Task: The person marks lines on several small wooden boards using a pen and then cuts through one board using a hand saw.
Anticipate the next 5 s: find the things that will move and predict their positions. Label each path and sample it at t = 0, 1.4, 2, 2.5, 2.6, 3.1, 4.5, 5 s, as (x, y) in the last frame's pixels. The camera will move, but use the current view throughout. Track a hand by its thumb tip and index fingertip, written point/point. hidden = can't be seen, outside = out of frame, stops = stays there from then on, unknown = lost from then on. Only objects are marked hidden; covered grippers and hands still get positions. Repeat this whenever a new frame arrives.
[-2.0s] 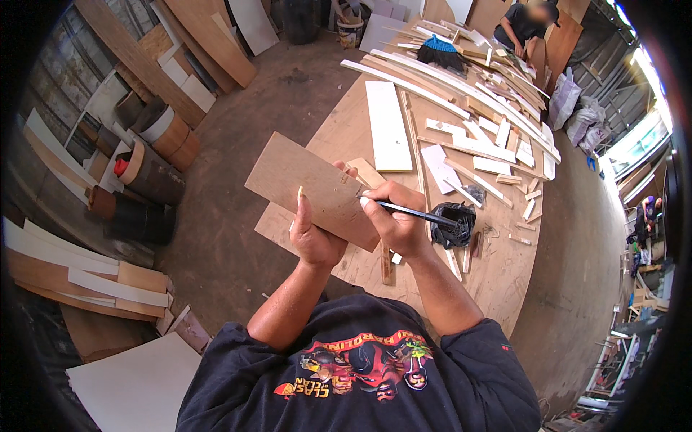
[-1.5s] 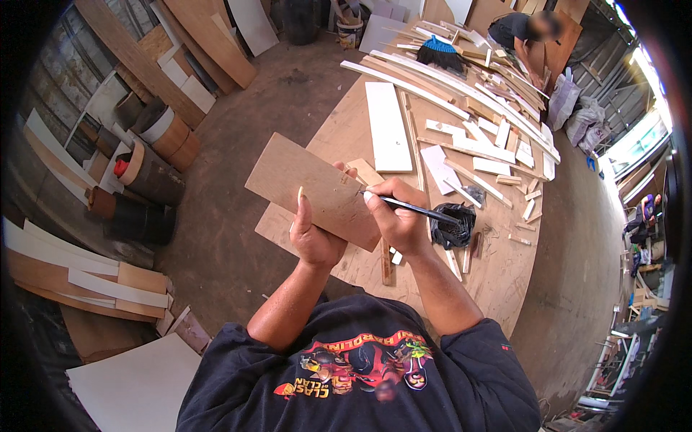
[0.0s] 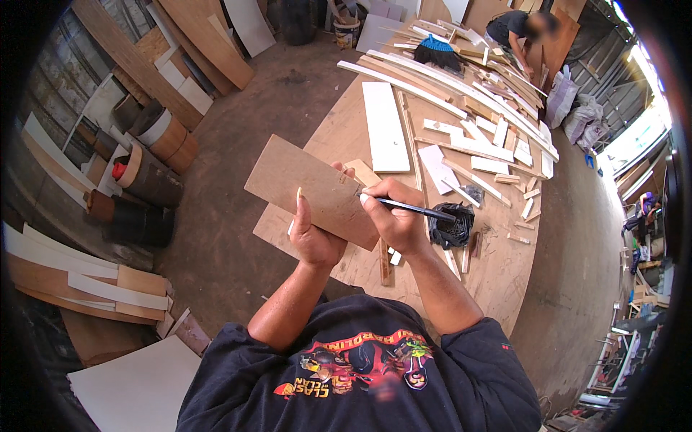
small wooden board with one white face: (315, 192) (317, 192) (318, 191) (316, 192) (318, 190) (330, 195) (350, 224) (361, 223)
black pen: (407, 207) (411, 202) (408, 206) (403, 207) (405, 203) (422, 187) hidden hidden
left hand: (297, 194)/(323, 166) (297, 195)/(325, 166) (296, 194)/(325, 165) (296, 195)/(322, 166) (297, 193)/(323, 165) (310, 190)/(338, 176) (320, 220)/(331, 217) (317, 222)/(334, 208)
right hand: (368, 196)/(369, 196) (373, 188)/(374, 191) (370, 195)/(371, 195) (366, 200)/(366, 199) (368, 197)/(369, 196) (394, 187)/(395, 201) (379, 241)/(380, 237) (406, 225)/(395, 211)

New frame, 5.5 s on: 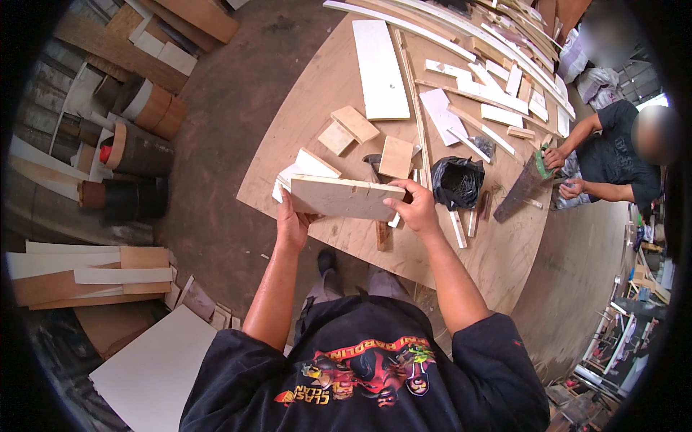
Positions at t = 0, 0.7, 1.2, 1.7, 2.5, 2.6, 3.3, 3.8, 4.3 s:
small wooden board with one white face: (346, 199) (397, 257) (436, 248) (493, 212) (503, 226) (508, 239) (516, 259) stops
hand saw with green handle: (524, 185) (524, 185) (524, 185) (524, 185) (534, 200) (540, 213) (540, 295) (536, 268) (534, 262)
left hand: (280, 188)/(304, 182) (374, 268)/(386, 247) (434, 234)/(437, 237) (496, 200)/(491, 199) (512, 237)/(497, 200) (512, 255)/(505, 213) (506, 269)/(524, 251) (516, 262)/(524, 241) (519, 257)/(519, 241)
right hand: (387, 200)/(389, 186) (427, 240)/(428, 220) (482, 227)/(482, 220) (510, 204)/(510, 197) (546, 215)/(549, 207) (551, 233)/(555, 228) (530, 310)/(532, 309) (528, 267)/(525, 267) (524, 270)/(520, 271)

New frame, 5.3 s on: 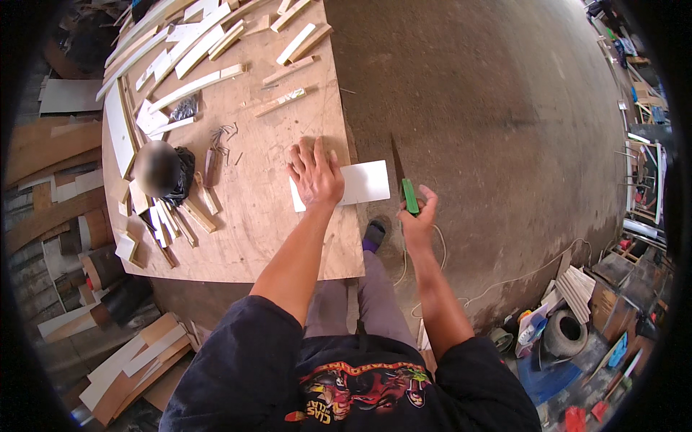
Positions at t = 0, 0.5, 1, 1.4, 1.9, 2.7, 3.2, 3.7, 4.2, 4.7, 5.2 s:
hand saw with green handle: (402, 177) (424, 247) (424, 227) (404, 157) (399, 160) (398, 158) (398, 161) (416, 189) (372, 206) stops
right hand: (397, 204)/(418, 189) (425, 275)/(424, 279) (407, 261)/(413, 255) (397, 189)/(401, 188) (388, 185)/(393, 187) (389, 186)/(394, 189) (387, 192)/(393, 193) (402, 234)/(406, 236) (368, 265)/(374, 267) stops

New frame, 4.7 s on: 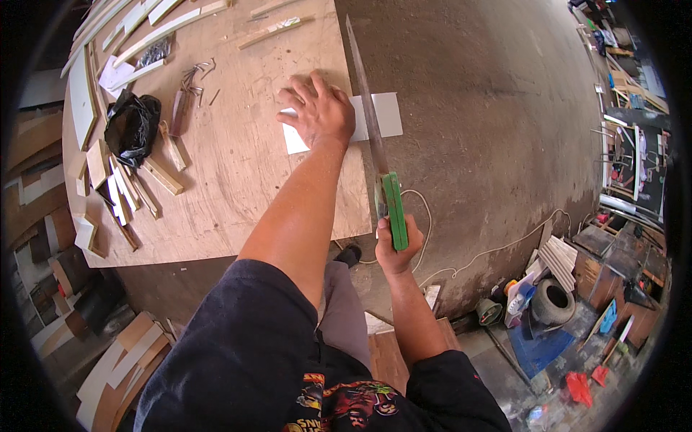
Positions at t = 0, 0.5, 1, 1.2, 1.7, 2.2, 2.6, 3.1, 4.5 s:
hand saw with green handle: (377, 147) (377, 147) (375, 149) (375, 149) (375, 151) (376, 151) (378, 155) (383, 173) (378, 141)
left hand: (333, 90)/(313, 72) (332, 88)/(313, 72) (331, 89)/(313, 73) (332, 89)/(312, 71) (331, 90)/(312, 73) (331, 92)/(313, 73) (334, 95)/(314, 77) (334, 99)/(314, 79) (330, 109)/(311, 86)
right hand: (378, 220)/(386, 221) (377, 220)/(385, 221) (378, 220)/(384, 225) (376, 222)/(383, 226) (378, 222)/(386, 230) (383, 223)/(390, 232) (384, 228)/(395, 240) (387, 241)/(398, 253) (382, 202)/(393, 209)

